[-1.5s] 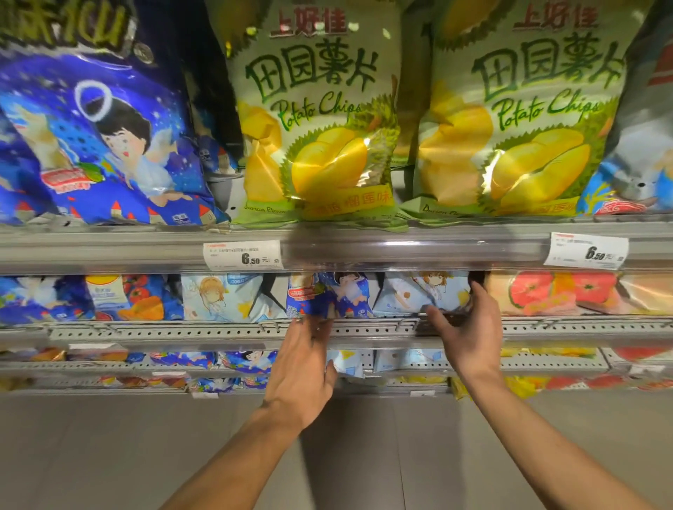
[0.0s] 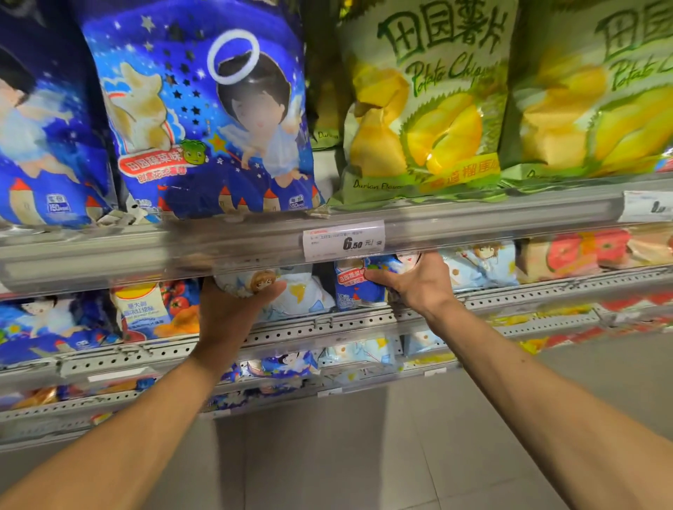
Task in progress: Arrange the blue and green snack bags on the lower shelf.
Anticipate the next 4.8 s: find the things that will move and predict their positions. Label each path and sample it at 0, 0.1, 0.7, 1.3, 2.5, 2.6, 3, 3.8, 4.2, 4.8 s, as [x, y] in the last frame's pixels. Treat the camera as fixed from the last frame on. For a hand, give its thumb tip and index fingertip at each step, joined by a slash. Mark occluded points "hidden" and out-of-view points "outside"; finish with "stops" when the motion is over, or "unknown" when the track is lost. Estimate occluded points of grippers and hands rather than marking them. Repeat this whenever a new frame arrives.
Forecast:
dark blue Lonely God bag: [379, 276] [386, 274] [521, 312] [469, 321] [290, 294] [290, 294] [285, 294] [298, 286] stops
light blue angel snack bag: [276, 291] [277, 291] [379, 279] [359, 282] [405, 276] stops
blue Lay's chip bag: [156, 310] [156, 310] [156, 310] [156, 310] [156, 310] [156, 310] [156, 310] [152, 311] [166, 309] [151, 329]
dark blue Lonely God bag: [50, 327] [50, 327] [50, 327] [50, 327] [50, 327] [50, 327] [50, 327] [83, 320] [81, 322] [56, 325]
left hand: [284, 286]/[255, 266] [284, 287]/[258, 267] [386, 263]/[338, 250] [382, 300]/[353, 287] [158, 386]/[140, 334] [158, 385]/[138, 333] [143, 391]/[135, 337] [57, 328]/outside [50, 315]/[14, 326] [14, 317]/[8, 302]
right hand: [365, 268]/[393, 277] [374, 267]/[399, 267] [507, 354]/[515, 333] [466, 371]/[473, 345] [262, 299]/[293, 282] [263, 301]/[295, 277] [279, 310]/[319, 283] [98, 327]/[182, 282] [142, 311]/[177, 282] [120, 350]/[169, 311]

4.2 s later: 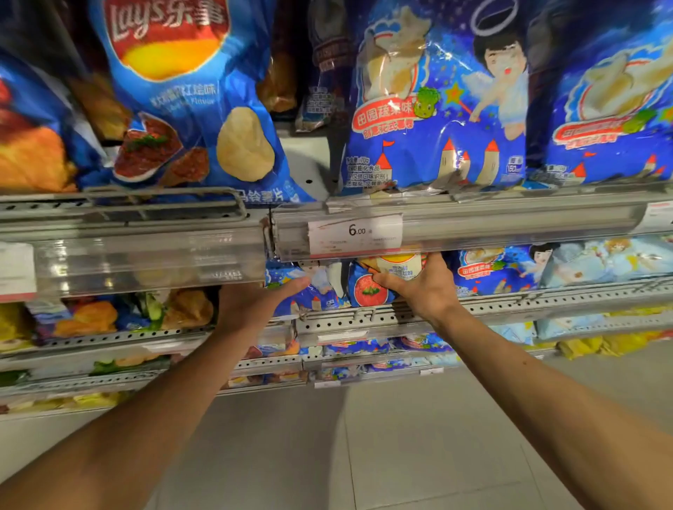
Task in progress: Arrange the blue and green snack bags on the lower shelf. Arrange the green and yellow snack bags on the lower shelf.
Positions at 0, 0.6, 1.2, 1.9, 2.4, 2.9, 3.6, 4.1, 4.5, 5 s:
blue Lay's chip bag: [391, 278] [425, 294] [529, 330] [444, 335] [292, 306] [274, 289] [268, 292] [263, 293] [236, 296] [236, 296]
dark blue Lonely God bag: [303, 286] [302, 287] [387, 272] [366, 268] [395, 275] stops
blue Lay's chip bag: [76, 317] [76, 317] [76, 317] [76, 317] [76, 317] [76, 317] [76, 317] [76, 317] [76, 317] [88, 309]
left hand: [308, 277]/[273, 286] [311, 276]/[285, 262] [415, 268]/[374, 277] [366, 303]/[335, 281] [181, 388]/[169, 341] [182, 384]/[162, 334] [182, 387]/[161, 340] [164, 380]/[153, 333] [64, 344]/[23, 318] [87, 307]/[73, 284]
right hand: [375, 278]/[400, 254] [406, 311]/[440, 278] [508, 367]/[533, 337] [419, 377]/[450, 343] [266, 330]/[314, 297] [254, 274]/[289, 276] [238, 292]/[282, 280] [243, 298]/[294, 277] [151, 323]/[186, 288] [136, 302]/[163, 278]

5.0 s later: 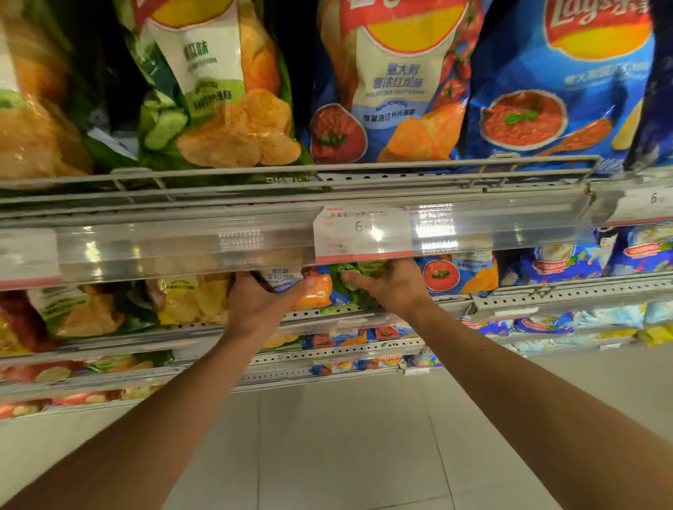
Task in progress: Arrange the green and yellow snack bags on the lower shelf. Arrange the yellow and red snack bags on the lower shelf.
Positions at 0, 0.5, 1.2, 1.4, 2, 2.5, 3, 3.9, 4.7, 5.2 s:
green cucumber Lay's bag: [363, 282] [356, 281] [475, 299] [501, 316] [447, 333] [289, 306] [278, 289] [270, 293] stops
blue Lay's chip bag: [294, 286] [279, 289] [353, 282] [373, 279] [359, 277] [377, 277] stops
yellow Lay's chip bag: [189, 298] [189, 298] [189, 298] [189, 298] [189, 298] [189, 298] [189, 298] [189, 298] [185, 292] [168, 291]
green cucumber Lay's bag: [82, 309] [82, 309] [82, 309] [82, 309] [82, 309] [82, 309] [82, 309] [82, 309] [73, 303] [61, 303]
left hand: [316, 281]/[278, 262] [294, 282]/[271, 278] [365, 269]/[327, 260] [390, 272]/[349, 267] [378, 296]/[333, 277] [178, 366]/[168, 326] [187, 384]/[172, 332] [131, 361]/[117, 332] [95, 298]/[83, 280] [82, 300]/[75, 291]
right hand: [344, 278]/[359, 257] [335, 268]/[359, 258] [454, 323]/[484, 305] [482, 350]/[509, 328] [426, 374]/[454, 348] [264, 324]/[306, 296] [257, 285]/[297, 271] [254, 310]/[304, 274] [159, 286]/[211, 264] [138, 287]/[196, 270]

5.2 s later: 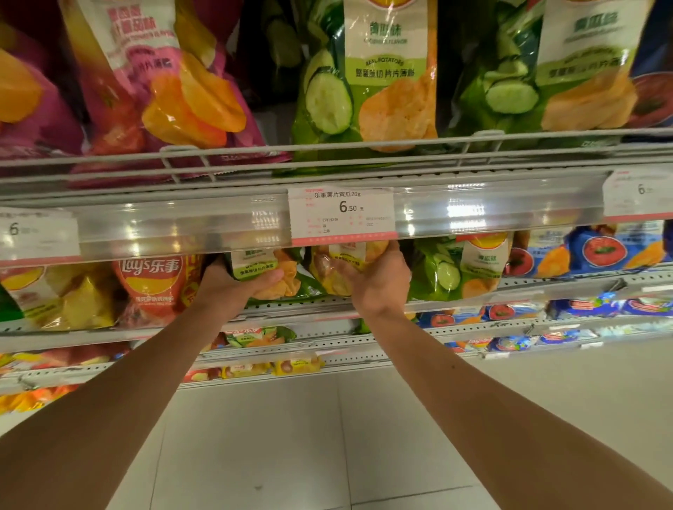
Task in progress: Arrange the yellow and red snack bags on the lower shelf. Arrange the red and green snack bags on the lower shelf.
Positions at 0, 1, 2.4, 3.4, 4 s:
yellow Lay's chip bag: [350, 265] [462, 304] [270, 290] [287, 268] [266, 276]
green cucumber Lay's bag: [268, 273] [323, 272] [378, 271] stops
left hand: [279, 272]/[256, 265] [334, 275]/[303, 268] [178, 368]/[172, 327] [190, 377]/[175, 334] [54, 347]/[22, 327]
right hand: [330, 260]/[371, 245] [443, 344]/[473, 305] [248, 311]/[278, 279] [276, 293]/[305, 268] [164, 315]/[218, 273]

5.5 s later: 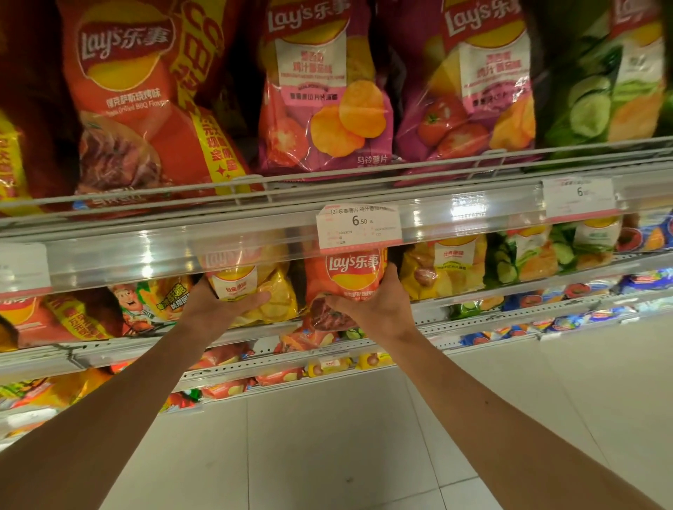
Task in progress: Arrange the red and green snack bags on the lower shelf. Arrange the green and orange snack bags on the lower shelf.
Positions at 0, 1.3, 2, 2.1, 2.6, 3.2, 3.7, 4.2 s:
red Lay's chip bag: [347, 282] [481, 325] [260, 302] [261, 283] [257, 281] [256, 293] stops
yellow Lay's chip bag: [247, 284] [366, 266] [384, 276] stops
red Lay's chip bag: [55, 319] [55, 319] [55, 319] [55, 319] [55, 319] [55, 319] [55, 319] [83, 306]
left hand: [268, 298]/[248, 277] [405, 296]/[351, 264] [190, 362]/[182, 321] [190, 362]/[181, 320] [201, 374]/[183, 329] [153, 383]/[130, 345] [23, 347]/outside [80, 310]/[58, 290]
right hand: [323, 298]/[367, 268] [455, 366]/[491, 320] [234, 332]/[290, 290] [232, 302]/[288, 268] [229, 298]/[284, 264] [232, 304]/[288, 266] [134, 332]/[187, 290] [102, 311]/[186, 268]

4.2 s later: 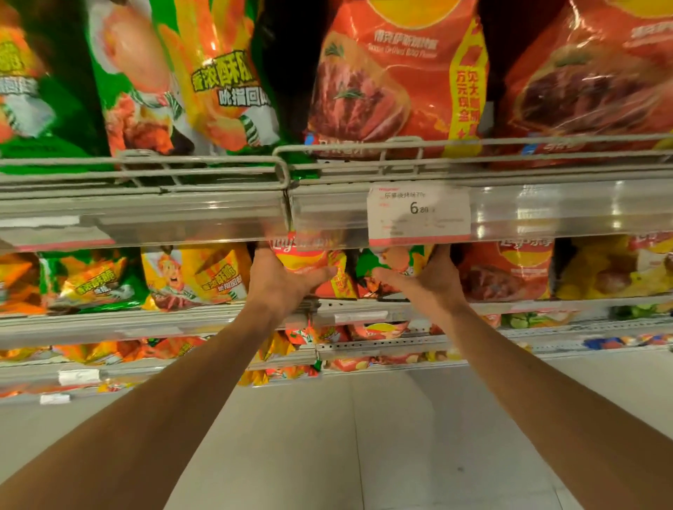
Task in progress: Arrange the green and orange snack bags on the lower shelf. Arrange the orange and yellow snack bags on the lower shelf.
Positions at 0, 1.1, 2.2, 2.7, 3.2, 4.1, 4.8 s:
green potato sticks bag: [391, 269] [507, 318] [343, 334] [293, 269] [293, 266] [291, 263] [269, 268]
red Lay's chip bag: [310, 265] [379, 270] [408, 266] stops
left hand: [337, 268]/[299, 247] [394, 264]/[371, 238] [235, 341]/[219, 314] [243, 368]/[228, 309] [248, 358]/[224, 299] [230, 361]/[215, 310] [91, 286]/[54, 257]
right hand: [371, 271]/[419, 236] [470, 370]/[514, 336] [321, 397]/[367, 347] [269, 267]/[327, 252] [270, 262]/[327, 239] [264, 292]/[320, 262] [114, 288]/[224, 242]

